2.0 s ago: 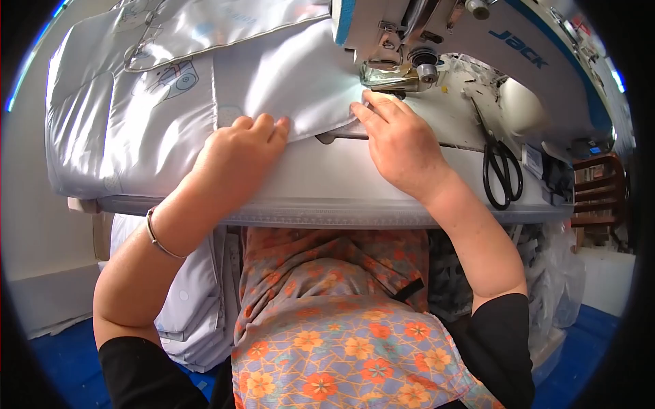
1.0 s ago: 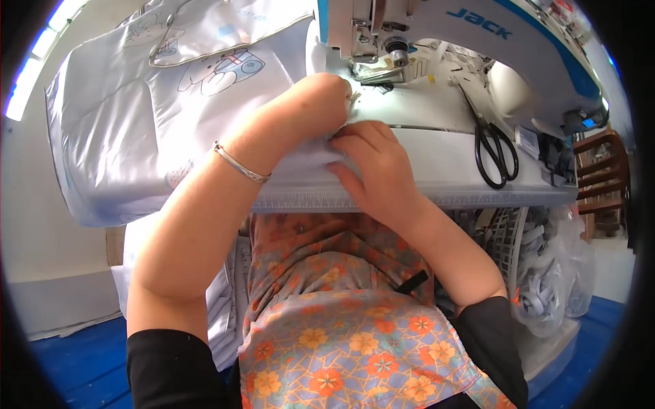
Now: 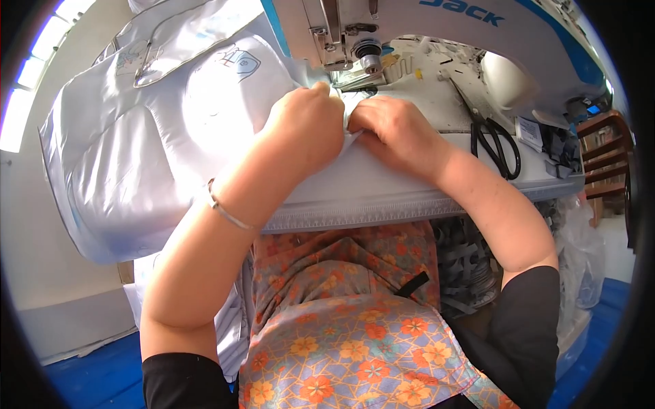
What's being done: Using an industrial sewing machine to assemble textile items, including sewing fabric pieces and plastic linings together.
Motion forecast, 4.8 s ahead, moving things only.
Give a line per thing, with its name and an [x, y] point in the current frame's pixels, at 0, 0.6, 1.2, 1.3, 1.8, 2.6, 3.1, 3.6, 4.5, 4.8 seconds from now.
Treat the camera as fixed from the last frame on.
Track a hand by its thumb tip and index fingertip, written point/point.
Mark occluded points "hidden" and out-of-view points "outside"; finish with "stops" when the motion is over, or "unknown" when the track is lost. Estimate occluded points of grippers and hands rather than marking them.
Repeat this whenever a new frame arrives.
pale lavender puppy-print fabric cover with clear plastic panel: [194, 133] [199, 131] [176, 114] [173, 113] [203, 115] [201, 139] [200, 130] [195, 136] [227, 148] [217, 150]
left hand: [328, 125]/[326, 112] [322, 136]/[326, 117] [300, 98]/[306, 80] [286, 95]/[289, 78] [250, 229]/[254, 193] [280, 125]/[294, 121] [264, 73]/[291, 55] [230, 249]/[235, 236] [273, 92]/[265, 47] [273, 88]/[265, 69]
right hand: [364, 136]/[359, 129] [361, 143]/[360, 133] [344, 115]/[345, 111] [338, 113]/[339, 110] [273, 146]/[269, 128] [326, 228]/[327, 220] [328, 178]/[325, 165] [317, 208]/[307, 192] [332, 265]/[321, 267] [325, 269]/[315, 269]

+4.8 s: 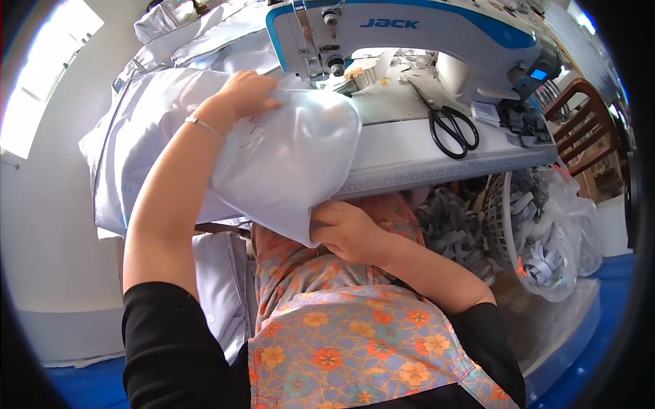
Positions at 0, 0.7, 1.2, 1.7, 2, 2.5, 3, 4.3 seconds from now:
pale lavender puppy-print fabric cover with clear plastic panel: [235, 143] [213, 202] [218, 200] [219, 163] [224, 137] [241, 144] [236, 135] [230, 148]
short grey fabric strap: hidden hidden hidden hidden hidden hidden [538, 252] [370, 151]
left hand: [278, 101]/[271, 88] [198, 328]/[194, 318] [219, 311]/[212, 291] [252, 299]/[246, 268] [339, 242]/[335, 183] [295, 156]/[301, 134] [289, 131]/[291, 126] [361, 137]/[372, 145]
right hand: [322, 241]/[314, 239] [336, 224]/[323, 219] [340, 208]/[323, 198] [341, 198]/[327, 186] [338, 187]/[328, 172] [533, 196]/[533, 195] [531, 259]/[533, 260] [384, 147]/[384, 148]

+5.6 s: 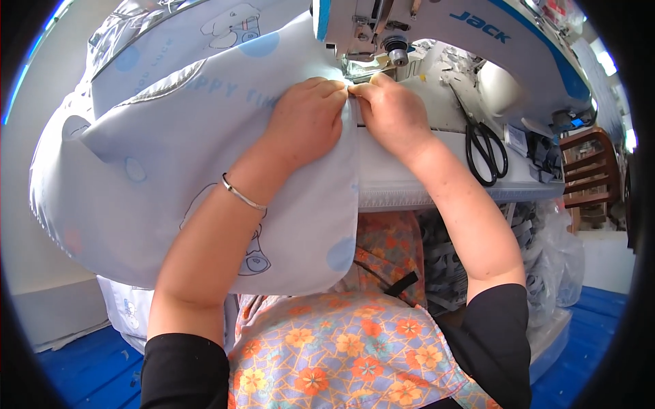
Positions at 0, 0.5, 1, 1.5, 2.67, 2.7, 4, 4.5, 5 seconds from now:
pale lavender puppy-print fabric cover with clear plastic panel: [189, 143] [206, 125] [222, 130] [209, 127] [189, 133] [191, 132] [189, 122] [207, 136] [204, 113]
short grey fabric strap: hidden [338, 59] hidden hidden [311, 54] [311, 54] [311, 54] hidden hidden
small white printed label: [515, 140] [515, 140] [507, 136] [436, 119] [320, 74] [322, 71] [298, 28] hidden hidden
left hand: [335, 109]/[344, 94] [338, 101]/[346, 89] [324, 93]/[333, 79] [330, 89]/[329, 85] [328, 111]/[333, 87] [326, 131]/[331, 97] [212, 205]/[222, 170] [306, 229]/[306, 223] [143, 172]/[155, 130]
right hand: [360, 96]/[354, 94] [407, 67]/[407, 61] [515, 139]/[516, 136] [445, 124]/[445, 121] [364, 117]/[347, 103] [365, 117]/[348, 102] [350, 122]/[339, 97] [358, 144]/[339, 114] [354, 131]/[342, 119]

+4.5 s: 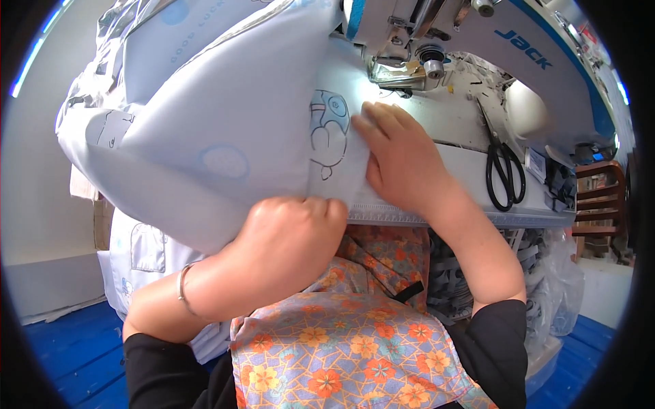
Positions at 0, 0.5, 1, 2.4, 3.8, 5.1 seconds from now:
pale lavender puppy-print fabric cover with clear plastic panel: [220, 128] [218, 103] [223, 177] [233, 86] [216, 82] [207, 110]
left hand: [315, 235]/[317, 229] [148, 162]/[163, 119] [264, 361]/[263, 356] [312, 111]/[319, 104] [329, 99]/[345, 98] [358, 107]/[368, 88]
right hand: [377, 151]/[361, 118] [375, 137]/[364, 123] [345, 263]/[334, 246] [364, 148]/[350, 128] [351, 140]/[347, 130] [314, 250]/[311, 237]

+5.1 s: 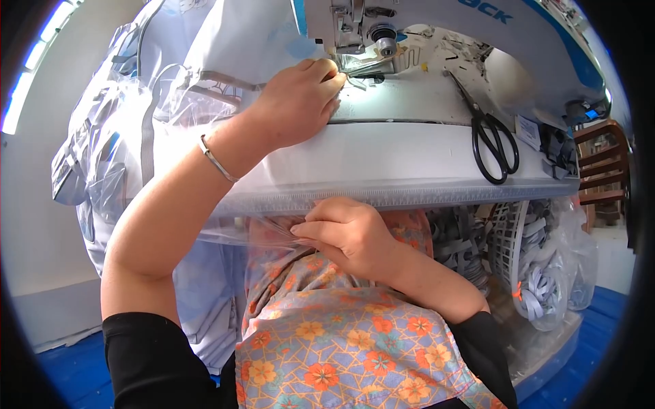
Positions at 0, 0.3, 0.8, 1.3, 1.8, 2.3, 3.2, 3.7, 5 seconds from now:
pale lavender puppy-print fabric cover with clear plastic panel: [189, 123] [192, 112] [185, 114] [171, 128] [161, 149] [174, 166] [184, 150] [184, 148] [183, 144]
left hand: [334, 100]/[341, 80] [334, 109]/[342, 83] [329, 113]/[343, 83] [291, 116]/[302, 85] [262, 155]/[279, 117] [336, 152]/[333, 109] [354, 145]/[348, 105] [343, 134]/[340, 105] [337, 124]/[339, 94]
right hand: [305, 243]/[299, 230] [319, 231]/[315, 219] [332, 206]/[325, 198] [350, 179]/[329, 166] [269, 248]/[257, 229] [323, 311]/[319, 318] [330, 262]/[325, 271] [317, 257]/[319, 256] [322, 261]/[324, 260]

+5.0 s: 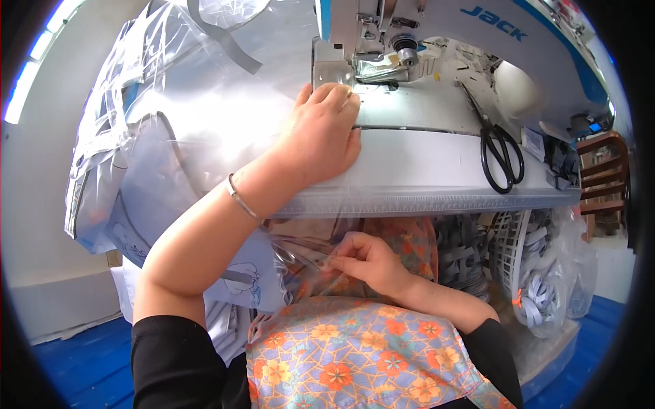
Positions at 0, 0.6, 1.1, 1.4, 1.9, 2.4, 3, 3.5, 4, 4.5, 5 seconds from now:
pale lavender puppy-print fabric cover with clear plastic panel: [194, 143] [185, 171] [192, 163] [195, 156] [184, 173] [191, 196] [186, 185] [203, 162] [206, 152] [213, 160] [214, 155]
left hand: [351, 129]/[354, 100] [359, 142]/[354, 104] [357, 128]/[351, 101] [357, 126]/[356, 97] [356, 111]/[348, 97] [360, 80]/[345, 55] [349, 148]/[355, 115] [355, 150]/[355, 108] [351, 170]/[361, 128] [355, 135]/[359, 104] [350, 107]/[357, 91]
right hand: [331, 265]/[333, 264] [304, 310]/[309, 312] [321, 289]/[319, 294] [328, 268]/[326, 275] [331, 259]/[326, 250] [326, 277]/[315, 254] [326, 293]/[315, 273] [322, 289]/[310, 273] [315, 267]/[301, 258] [319, 253]/[305, 238] [339, 232]/[339, 195]

